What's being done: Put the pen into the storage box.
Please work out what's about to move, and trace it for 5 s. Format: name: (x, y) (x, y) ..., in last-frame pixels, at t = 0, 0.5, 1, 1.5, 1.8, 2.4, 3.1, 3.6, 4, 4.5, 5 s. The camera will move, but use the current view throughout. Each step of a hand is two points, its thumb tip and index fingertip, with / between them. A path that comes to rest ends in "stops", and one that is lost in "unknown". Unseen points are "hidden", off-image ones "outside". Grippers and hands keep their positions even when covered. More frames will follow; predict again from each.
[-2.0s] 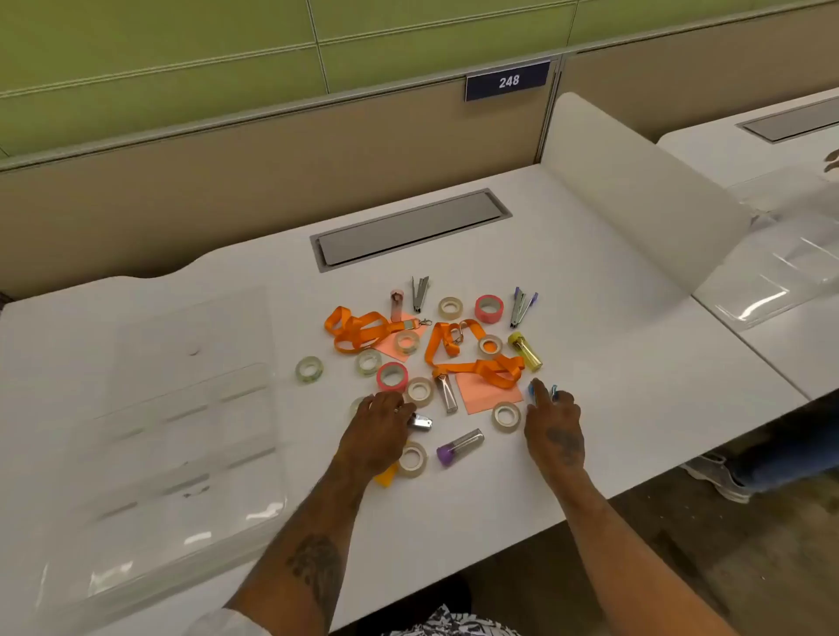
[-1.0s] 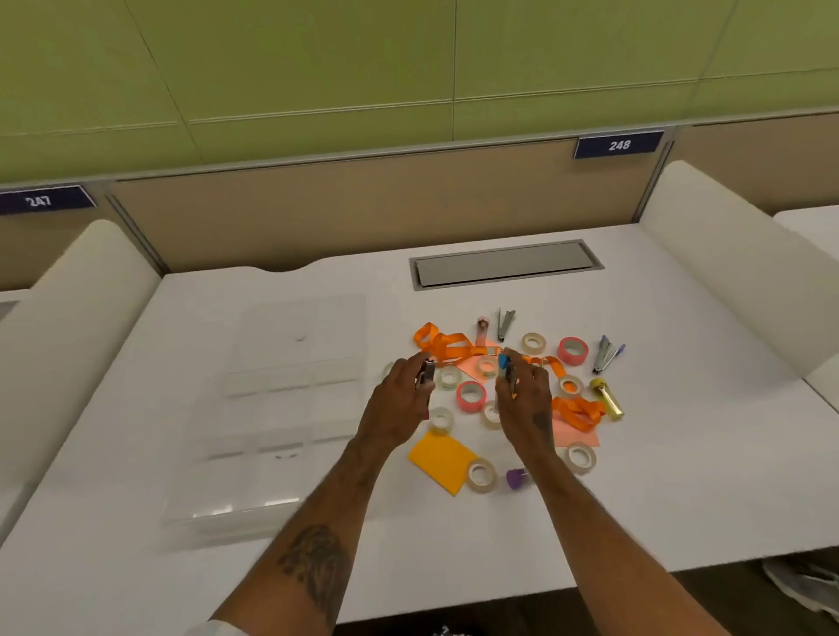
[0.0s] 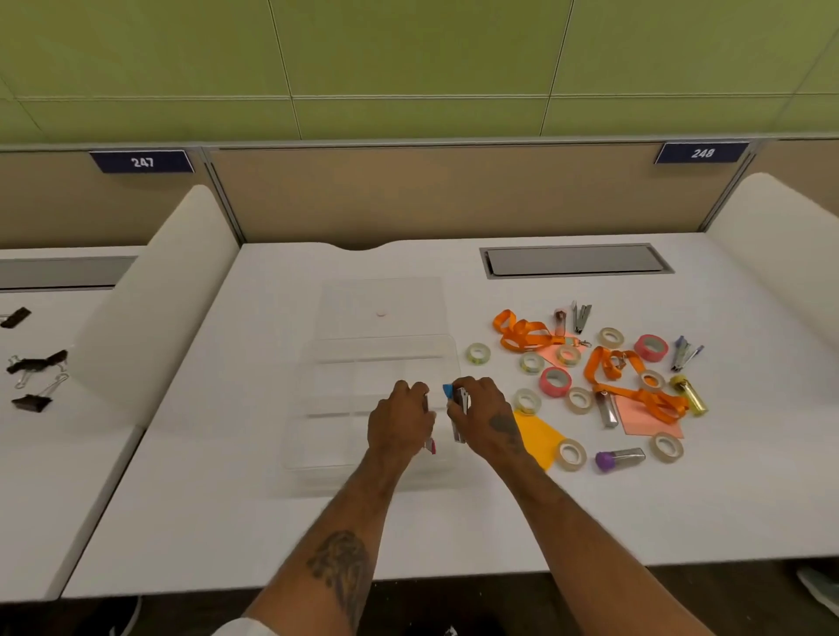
light blue and silver stapler: (454, 407) (444, 428) stops
pale green and silver stapler: (581, 317) (581, 317) (581, 317) (581, 317) (581, 317) (581, 317) (585, 313) (585, 315) (601, 296) (536, 300) (438, 357)
dark blue and silver stapler: (684, 353) (684, 353) (684, 353) (684, 353) (684, 353) (684, 348) (683, 343) (696, 328) (683, 316) (597, 311) (492, 355)
left hand: (434, 407)/(423, 389) (411, 395)/(401, 368) (422, 392)/(404, 346) (476, 384)/(461, 336) (527, 362)/(511, 317) (605, 327)/(583, 296) (600, 315)/(583, 297) (595, 314)/(582, 305) (609, 292)/(600, 286) (546, 301)/(534, 296) (451, 352)/(437, 342)
right hand: (452, 404)/(456, 390) (450, 403)/(451, 388) (449, 393)/(466, 350) (511, 383)/(534, 346) (567, 368)/(588, 337) (660, 349)/(677, 329) (678, 341)/(695, 346) (694, 330)/(702, 332) (684, 313)/(688, 311) (598, 310)/(600, 304) (490, 349)/(492, 344)

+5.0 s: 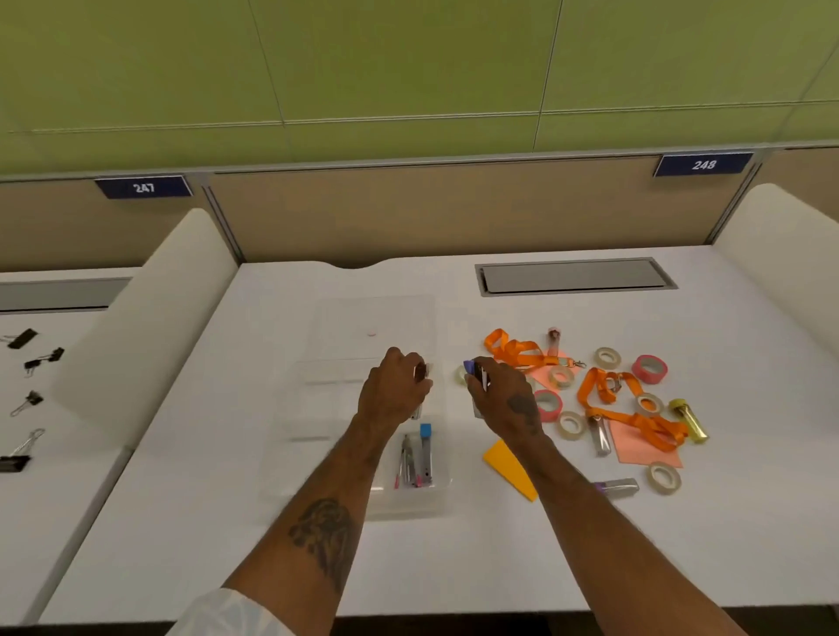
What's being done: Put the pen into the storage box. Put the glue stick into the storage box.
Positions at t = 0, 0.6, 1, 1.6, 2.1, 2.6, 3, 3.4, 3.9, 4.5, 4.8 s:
pale green and silver stapler: (421, 380) (406, 436) (411, 461) stops
dark blue and silver stapler: (475, 379) (439, 420) (432, 437) (426, 458) stops
orange-capped clear tube: (600, 433) (600, 433) (600, 433) (600, 433) (600, 433) (600, 433) (600, 433) (600, 433) (603, 444) (579, 413) (567, 397)
yellow tube: (688, 420) (688, 420) (688, 420) (688, 420) (688, 420) (688, 420) (688, 420) (688, 420) (677, 406) (701, 396) (709, 394)
left hand: (431, 377)/(418, 366) (412, 435)/(400, 422) (389, 425)/(379, 395) (390, 429)/(370, 377) (421, 431)/(403, 380) (501, 426)/(484, 374) (587, 420)/(566, 375) (629, 424)/(607, 379) (622, 419)/(590, 394) (616, 426)/(596, 413) (618, 414)/(607, 396)
right hand: (470, 374)/(474, 368) (429, 422)/(439, 414) (425, 428)/(436, 427) (431, 421)/(454, 377) (457, 425)/(484, 385) (539, 428)/(564, 391) (630, 421)/(648, 387) (678, 415)/(685, 394) (685, 409)/(683, 392) (705, 402)/(710, 381) (713, 398)/(720, 378)

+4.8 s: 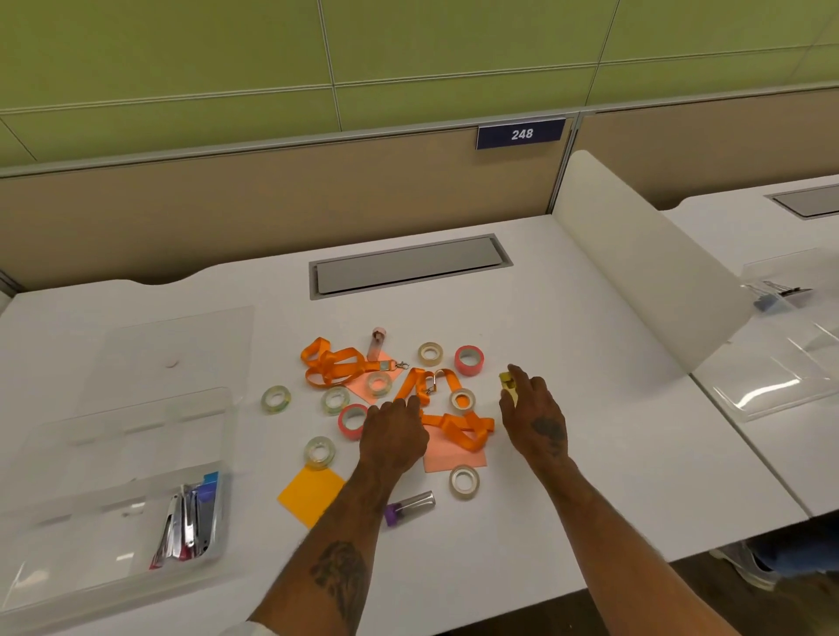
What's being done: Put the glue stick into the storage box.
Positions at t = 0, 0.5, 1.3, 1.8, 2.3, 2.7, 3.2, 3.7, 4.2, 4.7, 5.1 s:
orange-capped clear tube: (365, 414) (338, 391) (182, 427) (195, 437) stops
yellow tube: (509, 384) (417, 367) (226, 408) (219, 424) (218, 440) stops
purple-capped clear tube: (410, 507) (410, 507) (410, 507) (410, 507) (410, 507) (410, 507) (400, 515) (414, 402) (442, 348) (452, 340) (411, 332)
pink-capped clear tube: (376, 344) (376, 344) (376, 344) (376, 344) (376, 344) (376, 344) (376, 344) (376, 344) (365, 336) (352, 328) (341, 321)
left hand: (420, 422)/(414, 402) (342, 393)/(341, 373) (164, 425)/(164, 402) (168, 433)/(168, 413) (162, 429)/(147, 390) (193, 442)/(187, 391) (285, 429)/(282, 380) (341, 379)/(332, 348) (390, 337)/(379, 314) (387, 337)/(387, 323) (346, 328)/(345, 315)
right hand: (506, 391)/(516, 367) (408, 378)/(416, 355) (194, 409)/(211, 383) (183, 430)/(202, 403) (204, 421)/(222, 389) (294, 453)/(295, 413) (390, 512)/(398, 477) (405, 415)/(416, 389) (435, 354)/(438, 330) (443, 344)/(451, 322) (399, 338)/(408, 316)

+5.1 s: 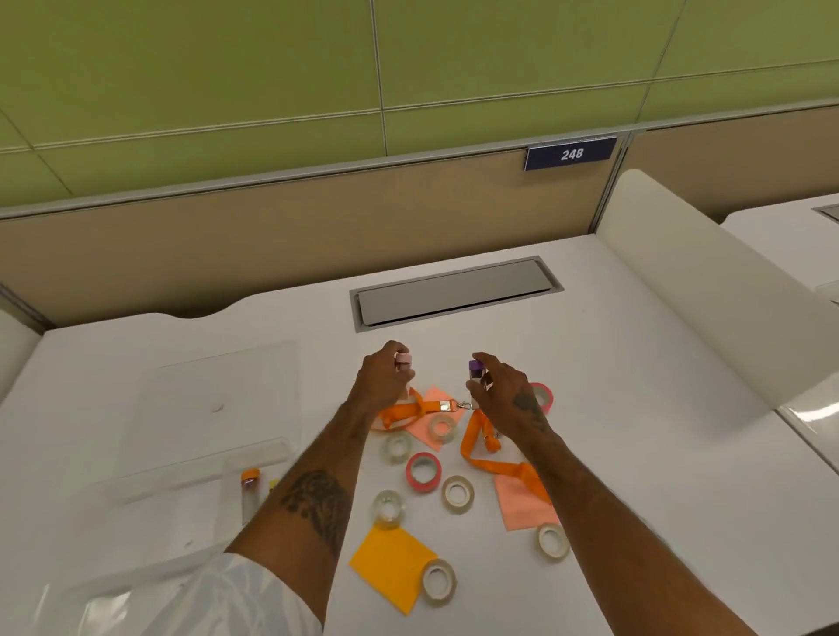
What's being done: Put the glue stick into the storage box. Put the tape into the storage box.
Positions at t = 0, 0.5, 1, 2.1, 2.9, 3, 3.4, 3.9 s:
purple-capped clear tube: (477, 372) (346, 413) (288, 453) (262, 500) stops
pink-capped clear tube: (402, 362) (266, 429) (241, 475) (252, 504) stops
left hand: (410, 371)/(408, 356) (269, 431)/(268, 407) (243, 485)/(236, 457) (199, 489)/(178, 439) (259, 495)/(240, 439) (274, 494)/(255, 438) (360, 513)/(341, 455) (451, 590)/(437, 521)
right hand: (470, 382)/(476, 356) (334, 422)/(342, 391) (266, 464)/(280, 428) (247, 473)/(274, 430) (285, 502)/(333, 436) (308, 499)/(351, 438) (405, 504)/(429, 453) (520, 550)/(527, 500)

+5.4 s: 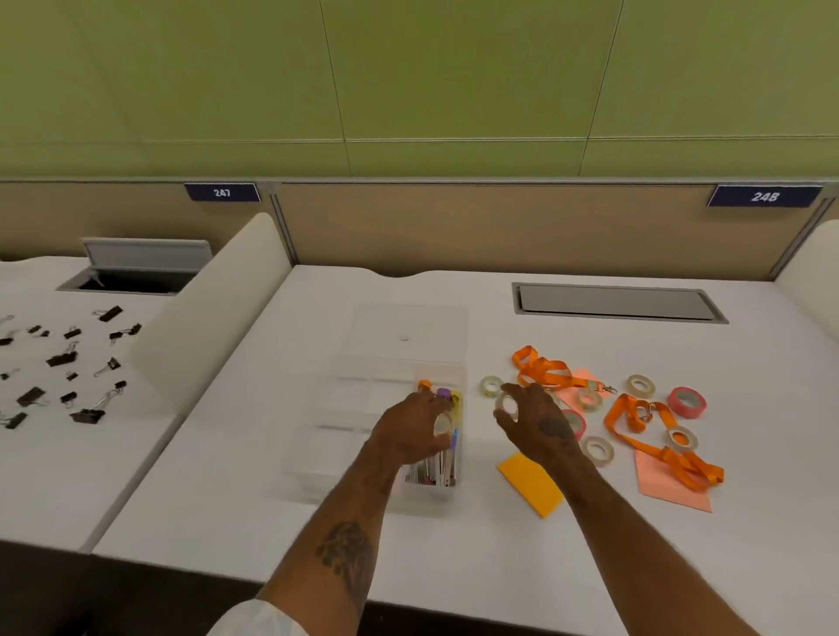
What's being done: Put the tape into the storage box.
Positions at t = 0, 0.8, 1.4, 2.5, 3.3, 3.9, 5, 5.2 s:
beige tape roll: (442, 425) (372, 457) stops
beige tape roll: (506, 409) (401, 430) (387, 450) hidden (386, 470) stops
clear tape roll: (534, 441) (534, 441) (534, 441) (534, 441) (534, 441) (538, 441) (389, 426) (371, 446)
beige tape roll: (596, 450) (596, 450) (596, 450) (596, 450) (595, 450) (616, 434) (444, 402) (420, 414)
left hand: (451, 437)/(449, 403) (369, 459)/(369, 420) (362, 424)/(354, 380) (481, 414)/(475, 371) (549, 437)/(538, 393) (552, 455)/(532, 423) (400, 434)/(394, 409) (380, 457)/(377, 430)
right hand: (499, 412)/(507, 387) (388, 439)/(398, 404) (368, 461)/(382, 411) (507, 431)/(538, 393) (588, 452)/(605, 423) (605, 434)/(623, 412) (434, 409)/(445, 382) (405, 420)/(416, 391)

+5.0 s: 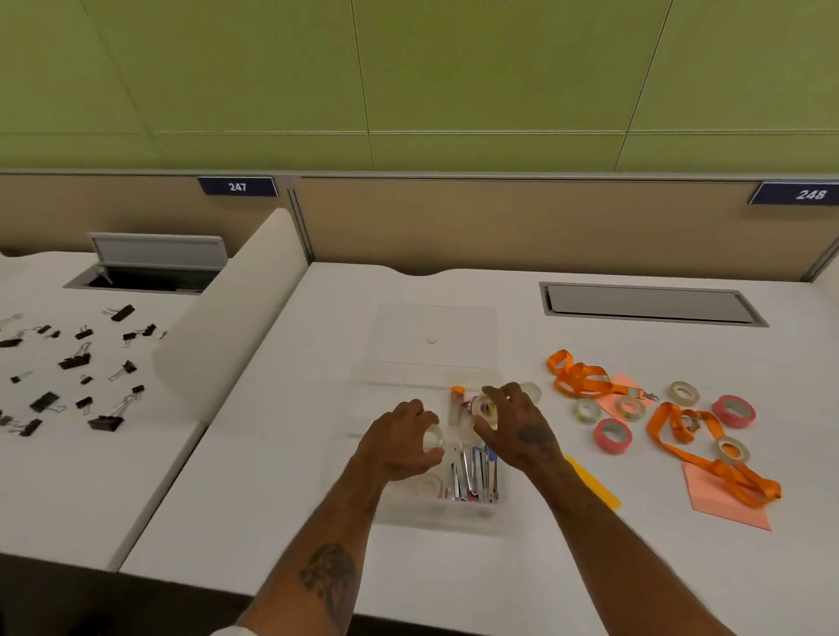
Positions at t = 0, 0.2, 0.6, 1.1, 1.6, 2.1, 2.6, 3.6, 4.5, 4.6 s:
clear tape roll: (431, 439) (412, 460) (402, 462) (401, 462) (401, 462) hidden hidden hidden hidden hidden
beige tape roll: (484, 412) (459, 424) (444, 432) (437, 433) (425, 455) stops
clear greenish tape roll: (530, 392) (530, 392) (530, 392) (530, 392) (530, 392) (530, 392) (530, 392) (532, 389) (464, 393) (445, 403)
clear greenish tape roll: (586, 410) (586, 410) (586, 410) (586, 410) (586, 410) (586, 410) (588, 406) (592, 398) (515, 394) (499, 400)
left hand: (444, 448)/(435, 421) (424, 472)/(417, 442) (414, 471)/(406, 426) (396, 440)/(385, 392) (409, 430)/(400, 383) (461, 417)/(455, 371) (522, 401)/(516, 358) (530, 404)/(541, 382) (467, 400)/(466, 376) (449, 412)/(450, 386)
right hand: (478, 422)/(487, 392) (449, 433)/(457, 401) (432, 440)/(441, 404) (421, 442)/(430, 401) (442, 419)/(463, 379) (501, 414)/(528, 380) (560, 403)/(582, 374) (582, 408)/(595, 385) (504, 397)/(516, 376) (488, 403)/(499, 381)

